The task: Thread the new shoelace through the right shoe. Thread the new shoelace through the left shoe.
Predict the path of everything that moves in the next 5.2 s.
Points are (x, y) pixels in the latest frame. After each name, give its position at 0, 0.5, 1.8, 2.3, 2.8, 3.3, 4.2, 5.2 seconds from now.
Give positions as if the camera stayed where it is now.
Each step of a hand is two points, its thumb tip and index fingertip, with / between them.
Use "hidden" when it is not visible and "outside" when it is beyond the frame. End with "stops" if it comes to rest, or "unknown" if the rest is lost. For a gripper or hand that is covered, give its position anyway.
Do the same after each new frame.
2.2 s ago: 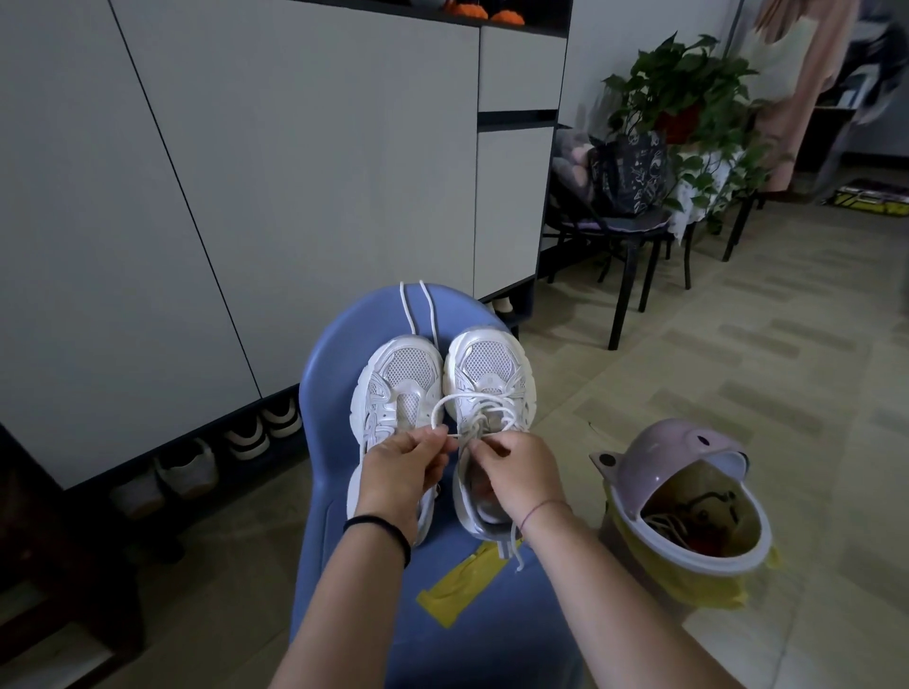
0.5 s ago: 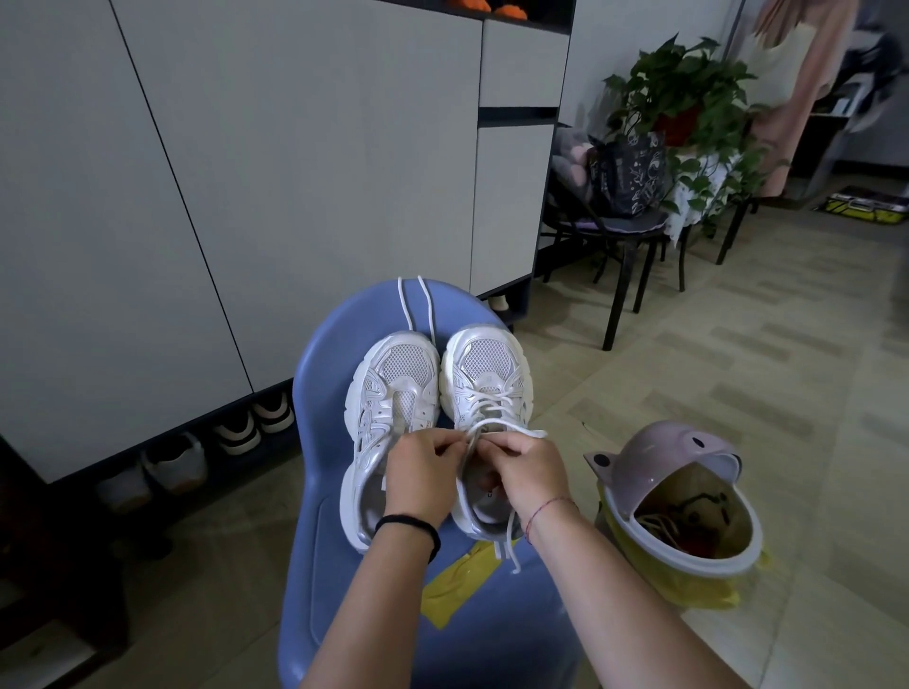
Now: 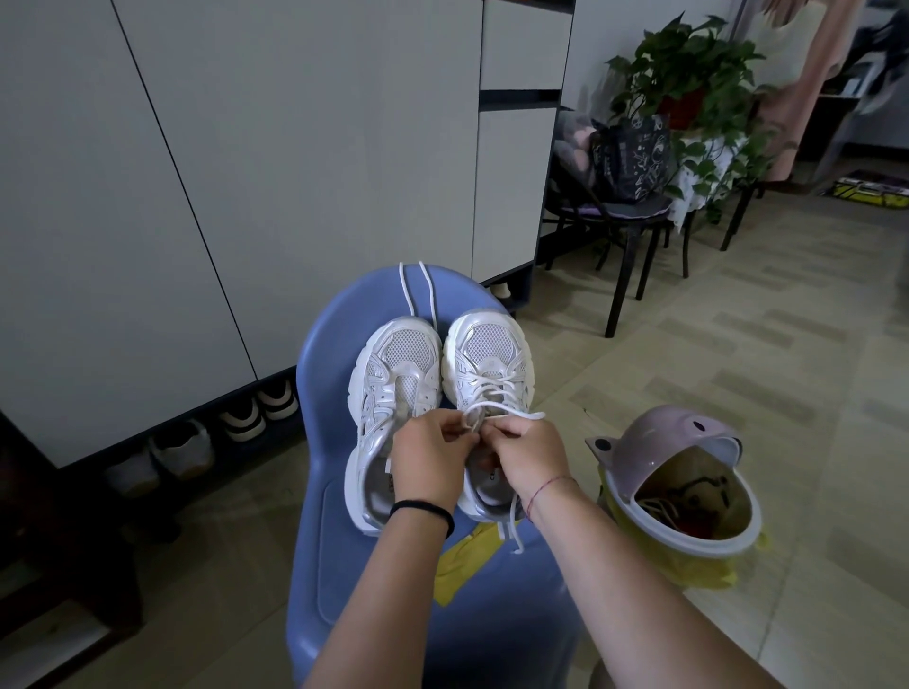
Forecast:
white shoelace: (490, 408) (501, 426) (501, 435) (499, 441) (502, 429) (495, 416) stops
white shoelace: (429, 287) (429, 287) (429, 287) (429, 287) (429, 287) (429, 287) (415, 196) outside
left hand: (475, 431)/(469, 417) (468, 429)/(470, 422) (469, 427)/(460, 411) (467, 426)/(471, 419) (469, 418)/(466, 413) (381, 306)/(385, 311) (376, 268)/(378, 261) (412, 222)/(469, 258)
right hand: (482, 423)/(469, 427) (528, 430)/(515, 438) (522, 447)/(515, 456) (506, 490)/(512, 504) (512, 433)/(507, 444) (434, 282)/(448, 279) (422, 186)/(416, 194) outside

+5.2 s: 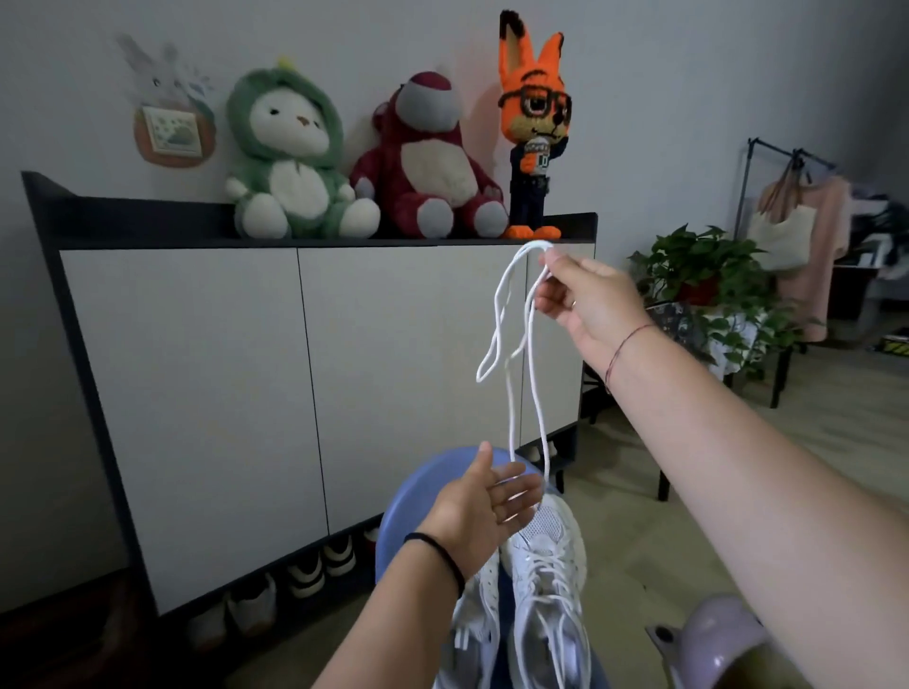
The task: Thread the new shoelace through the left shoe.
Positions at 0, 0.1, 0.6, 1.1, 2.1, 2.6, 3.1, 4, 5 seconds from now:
white shoelace: (523, 305) (528, 335) (540, 522) (489, 660) (486, 660) (491, 660) (501, 628) (498, 617) (491, 654)
white mesh sneaker (left foot): (476, 604) (476, 604) (476, 604) (476, 604) (476, 604) (465, 589) (461, 583) (460, 584) (445, 586)
left hand: (490, 443)/(529, 466) (509, 449)/(545, 467) (494, 565)/(514, 581) (471, 560)/(483, 578) (476, 580)/(478, 567) (477, 567)/(478, 574) (491, 575)/(486, 565) (454, 583)/(458, 562) (452, 581)/(463, 561)
right hand: (543, 257)/(538, 263) (545, 296)/(540, 304) (568, 484)/(567, 490) (500, 550)/(508, 529) (501, 553)/(489, 547) (511, 569)/(506, 574) (512, 564)/(504, 570) (511, 531)/(502, 534) (471, 542)/(468, 547)

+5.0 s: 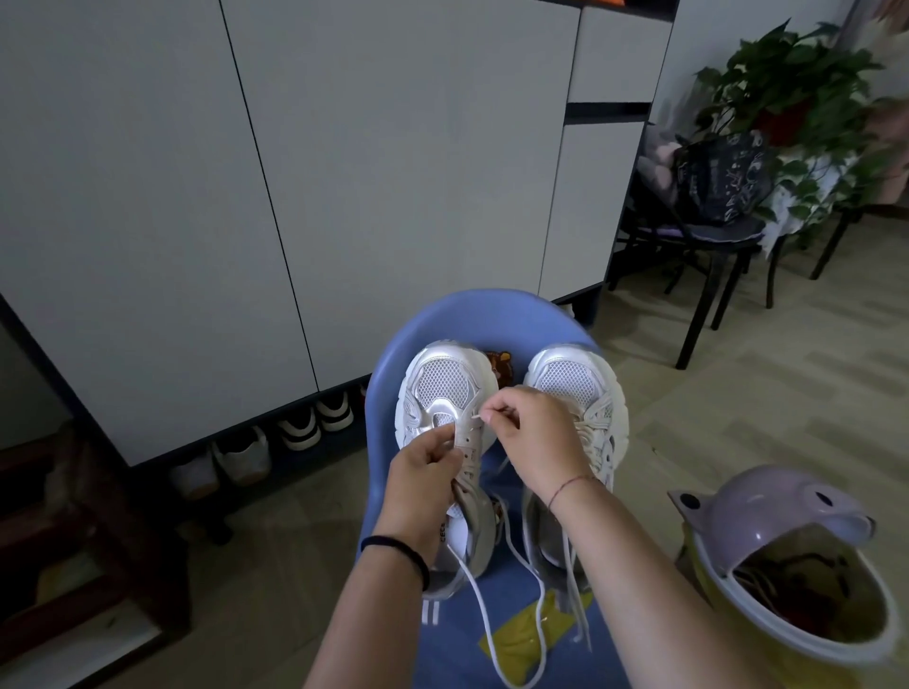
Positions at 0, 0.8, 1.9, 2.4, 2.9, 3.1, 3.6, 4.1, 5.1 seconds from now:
white shoelace: (507, 528) (503, 527) (504, 529) (498, 523) (500, 508) (500, 506) (494, 491) (452, 423) (492, 469)
left hand: (460, 450)/(477, 427) (468, 450)/(489, 430) (479, 463)/(484, 433) (463, 436)/(485, 433) (475, 425)/(487, 437) (475, 426)/(484, 439) (434, 422)/(449, 432) (300, 434)/(310, 440) (469, 435)/(466, 428)
right hand: (486, 405)/(482, 410) (492, 404)/(476, 408) (490, 419)/(490, 411) (491, 425)/(484, 406) (490, 434)/(484, 416) (489, 433)/(484, 415) (485, 431)/(484, 410) (492, 427)/(492, 419) (482, 434)/(496, 413)

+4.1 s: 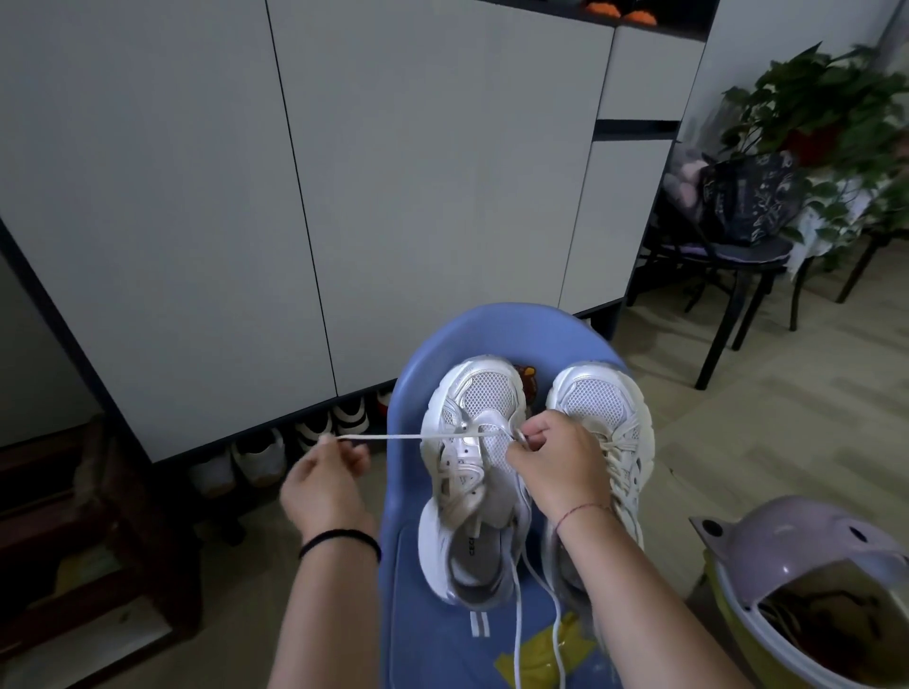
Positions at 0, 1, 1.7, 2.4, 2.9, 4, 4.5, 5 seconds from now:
white shoelace: (476, 436) (515, 484) (470, 425) (520, 482) (508, 441) (543, 500) (510, 448) (479, 434)
left hand: (325, 440)/(336, 447) (493, 448)/(489, 442) (346, 417)/(362, 424) (490, 440)/(491, 436) (458, 426)/(469, 436) (475, 446)/(482, 469) (447, 417)/(461, 434) (340, 428)/(356, 439)
right hand: (516, 442)/(517, 434) (506, 448)/(520, 428) (521, 448)/(538, 465) (508, 446)/(521, 430) (508, 446)/(524, 463) (519, 494)/(515, 498) (482, 453)/(511, 452) (499, 447)/(517, 466)

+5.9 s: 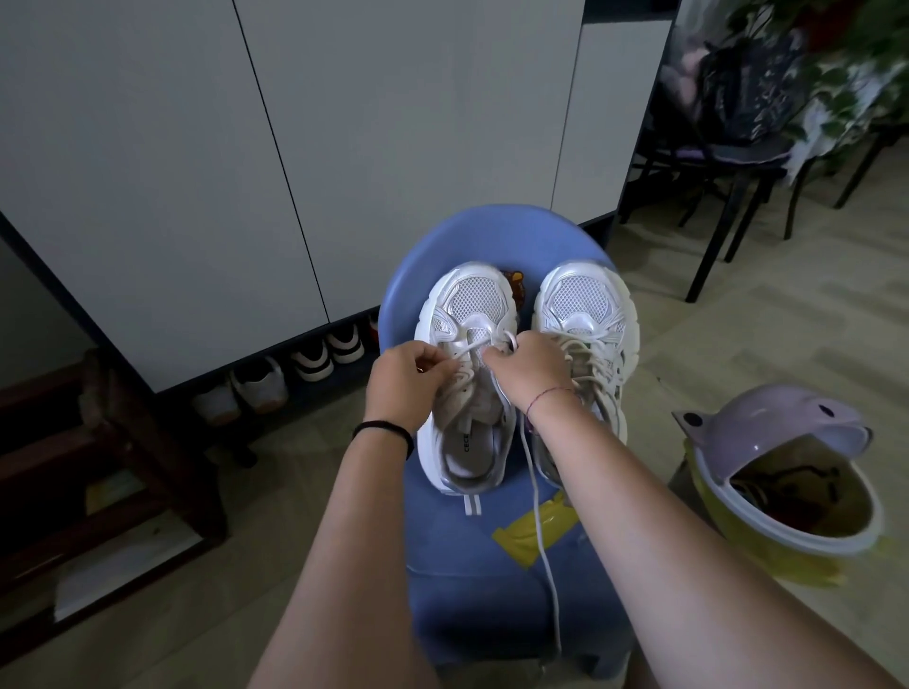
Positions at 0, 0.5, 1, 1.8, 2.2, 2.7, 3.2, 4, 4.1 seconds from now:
white shoelace: (483, 345) (473, 343) (471, 342) (470, 350) (500, 333) (499, 339) (496, 337) (478, 335) (475, 336)
left hand: (451, 357)/(445, 363) (391, 341)/(394, 361) (427, 331)/(434, 348) (457, 344)/(463, 359) (440, 340)/(447, 359) (459, 335)/(466, 353) (489, 330)/(465, 340) (447, 344)/(452, 328) (440, 344)/(451, 333)
right hand: (489, 343)/(505, 359) (493, 342)/(504, 359) (480, 311)/(470, 295) (478, 341)/(472, 349) (565, 311)/(547, 295) (523, 327)/(518, 345) (502, 334)/(494, 346) (482, 332)/(476, 334) (479, 332)/(474, 336)

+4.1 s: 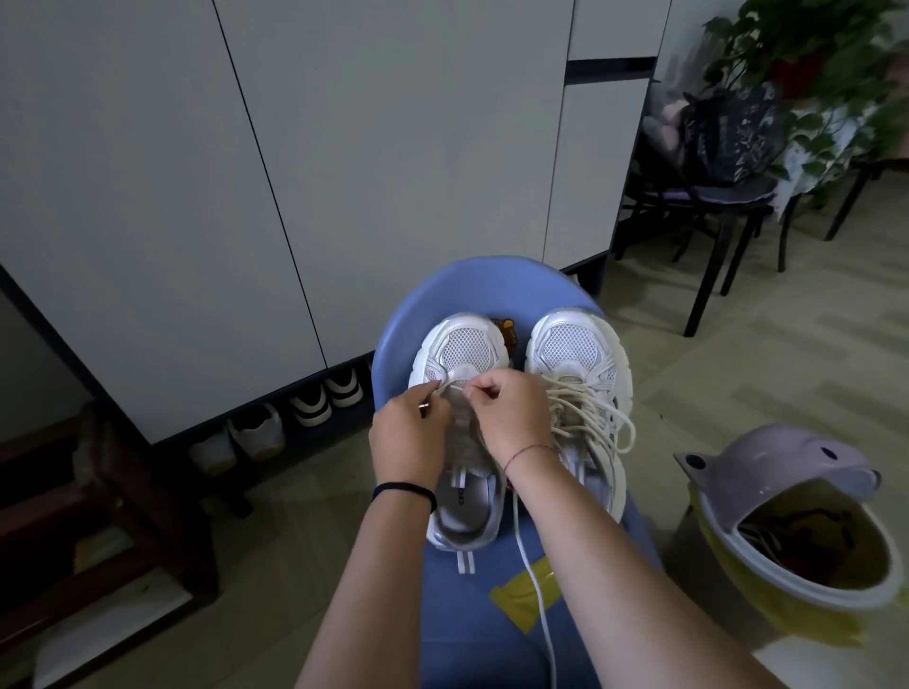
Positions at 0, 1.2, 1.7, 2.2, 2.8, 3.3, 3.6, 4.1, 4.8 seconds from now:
white shoelace: (466, 386) (533, 397) (541, 396) (537, 396) (540, 393) (539, 395) (538, 396) (546, 392) (546, 396)
left hand: (431, 395)/(443, 384) (436, 390)/(443, 384) (433, 395)/(439, 376) (434, 395)/(436, 376) (436, 398)/(444, 374) (449, 392)/(449, 375) (444, 396)/(448, 376) (458, 401)/(453, 373) (434, 388)/(441, 375)

